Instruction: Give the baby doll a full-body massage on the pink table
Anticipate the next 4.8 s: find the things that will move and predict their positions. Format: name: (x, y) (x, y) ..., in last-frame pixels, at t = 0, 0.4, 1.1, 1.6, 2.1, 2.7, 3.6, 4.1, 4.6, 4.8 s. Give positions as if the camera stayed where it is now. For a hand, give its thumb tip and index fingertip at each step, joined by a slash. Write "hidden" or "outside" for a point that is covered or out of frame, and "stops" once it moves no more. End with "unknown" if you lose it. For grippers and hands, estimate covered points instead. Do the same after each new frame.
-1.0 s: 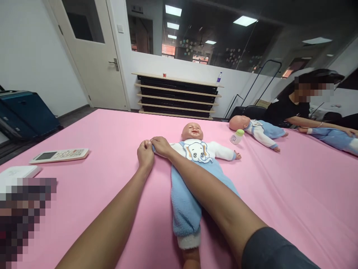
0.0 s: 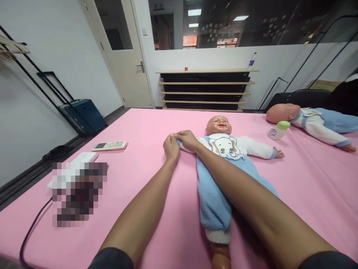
baby doll in blue and white elephant romper: (225, 158) (224, 159) (223, 158) (222, 156) (218, 153) (271, 211) (260, 196) (252, 191) (253, 192) (263, 196)
left hand: (172, 135)/(178, 136) (175, 135)/(175, 132) (175, 135)/(177, 133) (173, 138)/(173, 134) (172, 143)/(170, 139) outside/(241, 241) (231, 243)/(228, 217) (235, 249)/(230, 220) stops
right hand: (175, 136)/(172, 138) (176, 134)/(175, 139) (176, 135)/(174, 137) (185, 133)/(183, 131) outside/(219, 264) outside/(235, 241) (251, 268)/(225, 230) unknown

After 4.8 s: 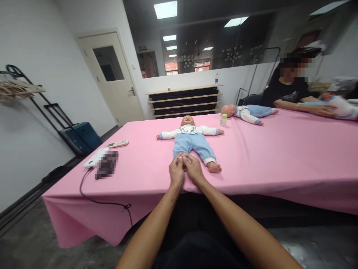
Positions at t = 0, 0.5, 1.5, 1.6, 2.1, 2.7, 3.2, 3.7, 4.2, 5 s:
left hand: (181, 157)/(183, 153) (181, 158)/(182, 155) (180, 158)/(180, 156) (179, 158)/(180, 156) (185, 164)/(185, 157) (214, 165)/(216, 160) (210, 161)/(210, 154) (205, 157)/(209, 155) (205, 157)/(208, 155) (203, 156)/(206, 155)
right hand: (184, 157)/(180, 156) (184, 157)/(180, 155) (183, 158)/(180, 154) (183, 157)/(180, 155) (187, 156)/(183, 157) (214, 167)/(214, 164) (211, 163)/(207, 156) (207, 161)/(203, 154) (207, 161)/(203, 155) (205, 163)/(201, 156)

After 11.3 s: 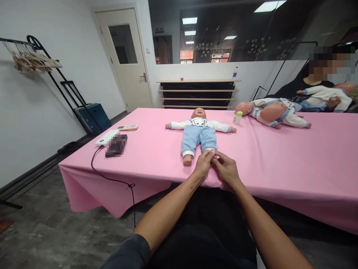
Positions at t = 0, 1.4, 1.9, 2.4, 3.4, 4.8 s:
baby doll in blue and white elephant romper: (199, 129) (199, 130) (200, 130) (200, 130) (201, 131) (200, 137)
left hand: (215, 152)/(216, 154) (218, 155)/(216, 153) (215, 152)/(218, 152) (214, 164)/(212, 150) (191, 162)/(191, 154) (172, 130)/(172, 126)
right hand: (213, 159)/(212, 151) (213, 160)/(211, 151) (213, 159)/(212, 150) (217, 161)/(215, 153) (215, 166)/(213, 161) (223, 133)/(221, 127)

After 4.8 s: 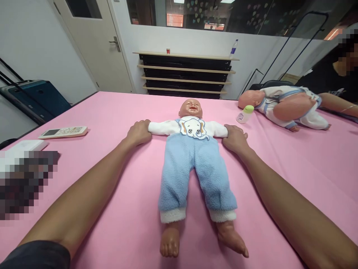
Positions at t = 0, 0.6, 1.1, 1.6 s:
left hand: (149, 134)/(149, 128) (144, 130)/(144, 123) (140, 125)/(133, 115) (154, 139)/(152, 136)
right hand: (225, 139)/(223, 130) (227, 135)/(233, 127) (228, 138)/(233, 124) (228, 138)/(227, 139)

